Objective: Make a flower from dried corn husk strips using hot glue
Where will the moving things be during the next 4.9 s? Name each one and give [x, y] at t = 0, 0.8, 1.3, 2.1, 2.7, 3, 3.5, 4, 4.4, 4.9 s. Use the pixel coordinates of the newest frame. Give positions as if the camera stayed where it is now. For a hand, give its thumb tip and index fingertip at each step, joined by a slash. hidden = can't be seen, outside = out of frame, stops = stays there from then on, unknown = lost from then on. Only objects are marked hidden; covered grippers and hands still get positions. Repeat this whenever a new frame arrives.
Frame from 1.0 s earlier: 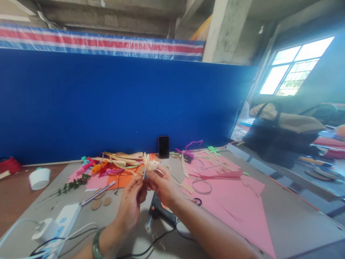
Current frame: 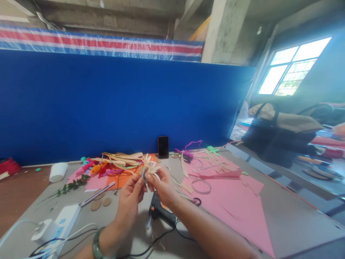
right hand: [147, 174]/[149, 176] [142, 177]/[146, 180] [143, 177]/[146, 183] [147, 172]/[149, 176] [144, 175]/[147, 180] [144, 177]/[147, 180] [142, 178]/[147, 182] [142, 176]/[146, 180] [144, 174]/[147, 176] [139, 183]/[143, 185]

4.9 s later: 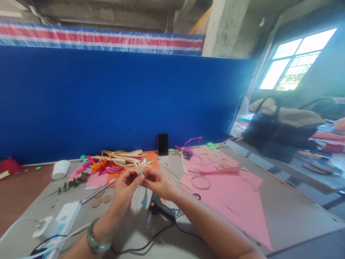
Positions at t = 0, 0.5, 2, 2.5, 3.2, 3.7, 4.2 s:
left hand: [142, 175]/[139, 174] [137, 173]/[136, 176] [141, 173]/[139, 181] [141, 174]/[139, 181] [144, 177]/[138, 183] [142, 177]/[137, 183] [145, 179]/[141, 175]
right hand: [138, 180]/[143, 183] [138, 180]/[141, 181] [145, 176]/[147, 175] [144, 172]/[147, 176] [143, 175]/[147, 176] [143, 178]/[146, 178] [143, 173]/[147, 176]

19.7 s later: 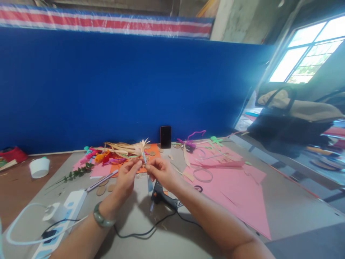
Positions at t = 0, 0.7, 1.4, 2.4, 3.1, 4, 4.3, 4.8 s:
corn husk flower with tape-wrapped wire stem: [144, 154] [141, 158] [149, 152] [147, 153] [148, 155] [136, 163] [136, 166] [138, 168]
left hand: [143, 163]/[143, 164] [144, 164]/[140, 167] [149, 166]/[147, 166] [147, 165]/[142, 162] [146, 166]/[145, 165] [137, 173]/[137, 173] [138, 174]/[137, 175] [140, 177]/[139, 177]
right hand: [145, 165]/[148, 170] [143, 166]/[148, 173] [149, 160]/[150, 164] [147, 165]/[147, 166] [147, 166]/[146, 168] [147, 172]/[148, 173] [159, 159]/[159, 159] [176, 197]/[174, 193]

